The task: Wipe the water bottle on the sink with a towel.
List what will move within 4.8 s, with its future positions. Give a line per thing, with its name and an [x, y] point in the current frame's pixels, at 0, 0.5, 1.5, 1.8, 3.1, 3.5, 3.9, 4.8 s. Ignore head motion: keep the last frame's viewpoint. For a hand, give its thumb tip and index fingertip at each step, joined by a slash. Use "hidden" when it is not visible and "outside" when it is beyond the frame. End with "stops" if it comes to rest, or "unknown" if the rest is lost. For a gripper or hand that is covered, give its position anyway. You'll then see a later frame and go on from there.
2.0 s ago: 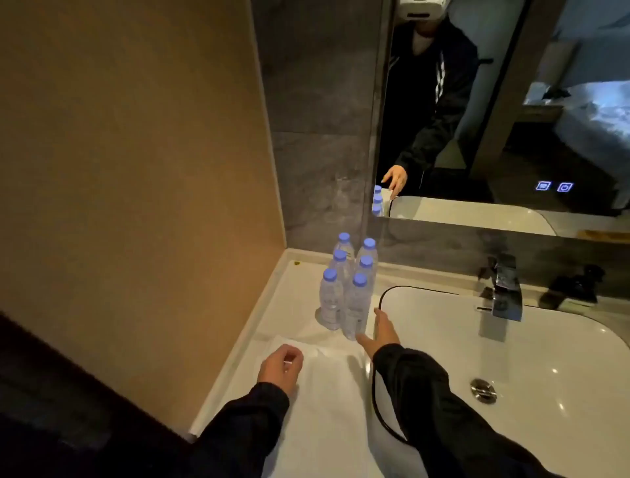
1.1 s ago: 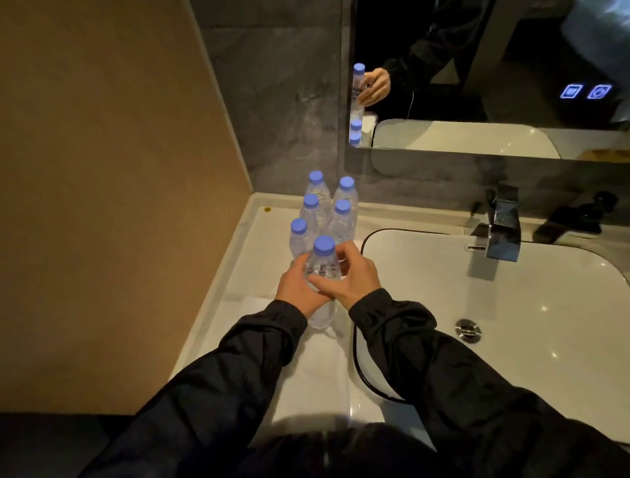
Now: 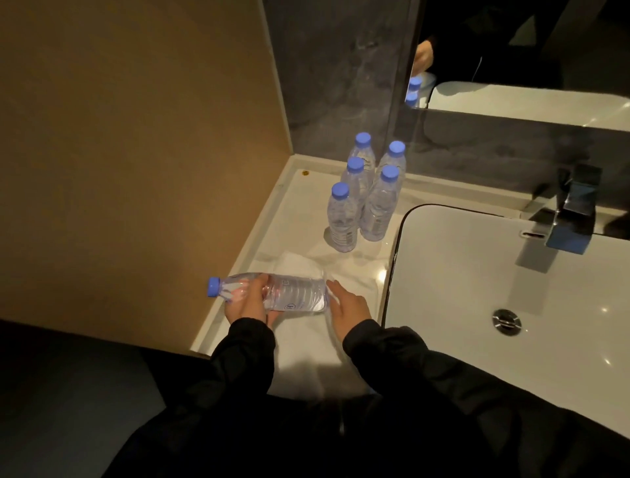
clear water bottle with blue cap: [274, 293] [278, 293] [271, 251] [282, 206] [285, 189] stops
clear water bottle with blue cap: [343, 218] [343, 218] [343, 218] [343, 218] [323, 225] [264, 275] [268, 298] [267, 304]
white towel: [313, 335] [318, 337] [313, 326] [310, 317] [331, 322] [308, 327] [310, 338] [322, 333]
left hand: [270, 279]/[258, 283] [278, 279]/[261, 279] [276, 238]/[252, 241] [299, 204]/[275, 194] [332, 212]/[313, 215] [250, 261]/[248, 259] [254, 278]/[250, 282] [253, 291]/[253, 303]
right hand: [332, 298]/[326, 281] [332, 287]/[324, 283] [339, 282]/[336, 271] [362, 289]/[364, 281] [359, 300]/[360, 288] [340, 276]/[338, 270] [327, 287]/[316, 281] [339, 290]/[323, 280]

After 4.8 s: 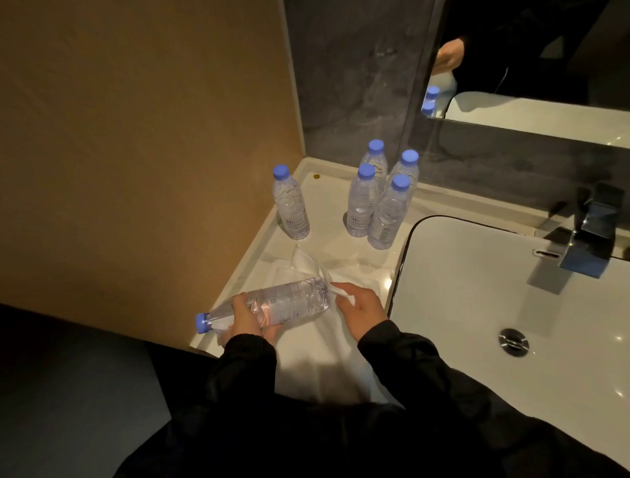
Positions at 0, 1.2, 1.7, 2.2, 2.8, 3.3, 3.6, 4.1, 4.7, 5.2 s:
clear water bottle with blue cap: [268, 306] [264, 229] [281, 223] [285, 210] stops
clear water bottle with blue cap: [361, 201] [361, 201] [361, 201] [361, 201] [361, 201] [355, 213] [323, 226] [279, 300] [287, 300] [281, 302]
white towel: [320, 340] [309, 324] [309, 321] [310, 321] [323, 332] [325, 330] [323, 325] [302, 344] [313, 343] [318, 336]
left hand: [255, 292]/[254, 303] [281, 221]/[254, 213] [298, 213]/[273, 209] [303, 203]/[274, 198] [361, 209]/[341, 181] [369, 209]/[351, 192] [314, 210]/[310, 204] [250, 279]/[257, 276] [248, 312]/[261, 306] [240, 301]/[257, 301]
right hand: [341, 297]/[326, 286] [358, 293]/[353, 288] [358, 292]/[355, 287] [361, 292]/[354, 289] [367, 290]/[366, 286] [360, 304]/[358, 296] [357, 298]/[355, 288] [333, 295]/[326, 292] [336, 297]/[331, 294] [349, 289]/[338, 286]

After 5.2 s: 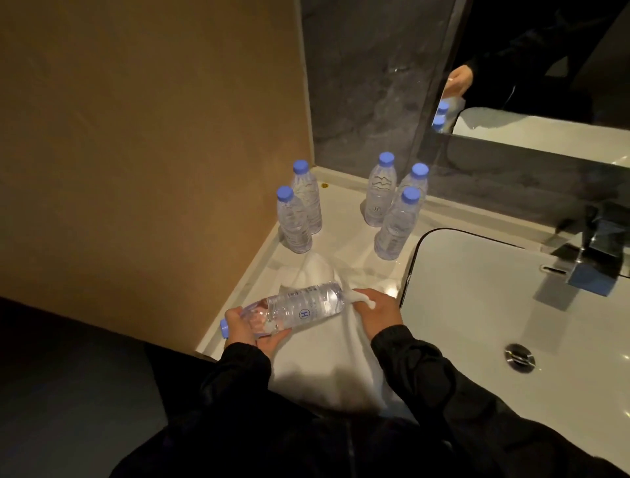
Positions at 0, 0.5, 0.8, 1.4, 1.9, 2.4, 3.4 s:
clear water bottle with blue cap: [288, 309] [278, 291] [249, 259] [261, 249] [269, 244] [276, 238] [273, 236]
white towel: [325, 345] [325, 339] [316, 332] [310, 335] [312, 335] [312, 336] [331, 344]
left hand: [249, 307]/[266, 308] [248, 286]/[254, 290] [239, 243]/[234, 239] [258, 226]/[254, 225] [273, 222]/[267, 221] [290, 214]/[256, 200] [413, 223]/[403, 203]
right hand: [357, 299]/[346, 296] [369, 297]/[360, 294] [377, 306]/[375, 292] [327, 313]/[328, 285] [335, 315]/[342, 295] [354, 302]/[362, 285] [362, 304]/[360, 294]

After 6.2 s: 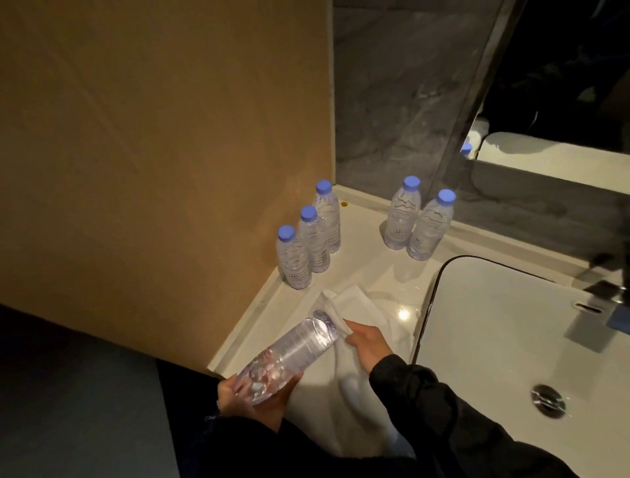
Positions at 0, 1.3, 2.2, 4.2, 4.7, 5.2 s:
clear water bottle with blue cap: [285, 359] [277, 281] hidden [273, 280] stops
clear water bottle with blue cap: [403, 213] [403, 213] [403, 213] [277, 368] [277, 362] [277, 356]
white towel: [346, 375] [331, 369] [337, 360] [334, 381] stops
left hand: [233, 390]/[264, 357] [287, 264]/[269, 255] [415, 206]/[394, 179] [238, 374]/[256, 368] unknown
right hand: [350, 340]/[331, 323] [358, 327]/[358, 315] [358, 319]/[359, 320] [325, 333]/[312, 317] [335, 322]/[326, 310] [336, 317]/[318, 308]

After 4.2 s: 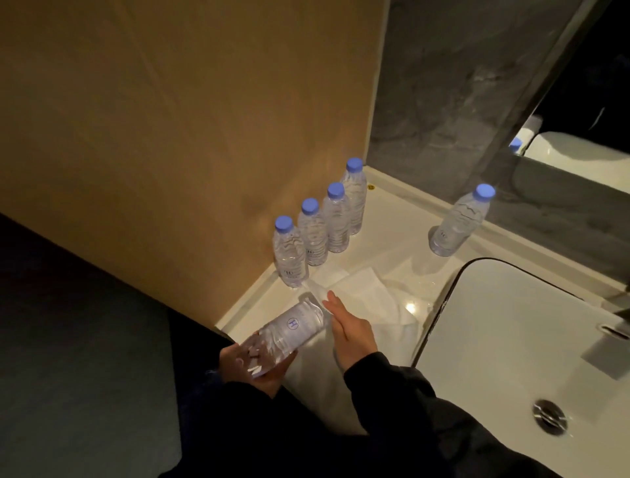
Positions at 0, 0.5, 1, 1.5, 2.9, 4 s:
clear water bottle with blue cap: [281, 338] [281, 332] [282, 326] [295, 314] [269, 279] hidden
white towel: [335, 360] [330, 359] [327, 363] [329, 361] [327, 355] [362, 342]
right hand: [333, 312]/[322, 295] [344, 303]/[337, 290] [346, 299]/[330, 287] [347, 311]/[335, 303] [356, 308]/[340, 302] [366, 306]/[364, 303]

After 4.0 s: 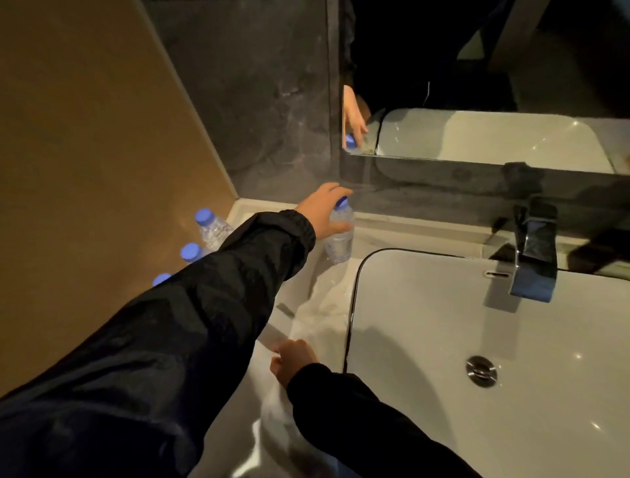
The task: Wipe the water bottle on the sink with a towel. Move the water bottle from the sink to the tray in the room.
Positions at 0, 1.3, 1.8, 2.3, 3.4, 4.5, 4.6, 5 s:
clear water bottle with blue cap: hidden [118, 398] [118, 398] [118, 398] [118, 398] [153, 407] [190, 406] outside
clear water bottle with blue cap: [340, 232] [159, 414] [162, 421] [168, 436] outside [104, 461] [139, 440] outside
white towel: [271, 414] [249, 434] [254, 436] [259, 439] [249, 445] stops
left hand: [349, 226]/[347, 191] [128, 412]/[113, 398] [133, 431]/[122, 429] [150, 432]/[138, 427] outside [137, 458]/[99, 418] [167, 441]/[143, 392] outside/[475, 471]
right hand: [278, 356]/[279, 349] [255, 361]/[244, 355] [253, 364]/[247, 353] [241, 366]/[231, 362] [237, 355]/[234, 323] [122, 424]/[163, 366] [162, 418]/[206, 364] outside

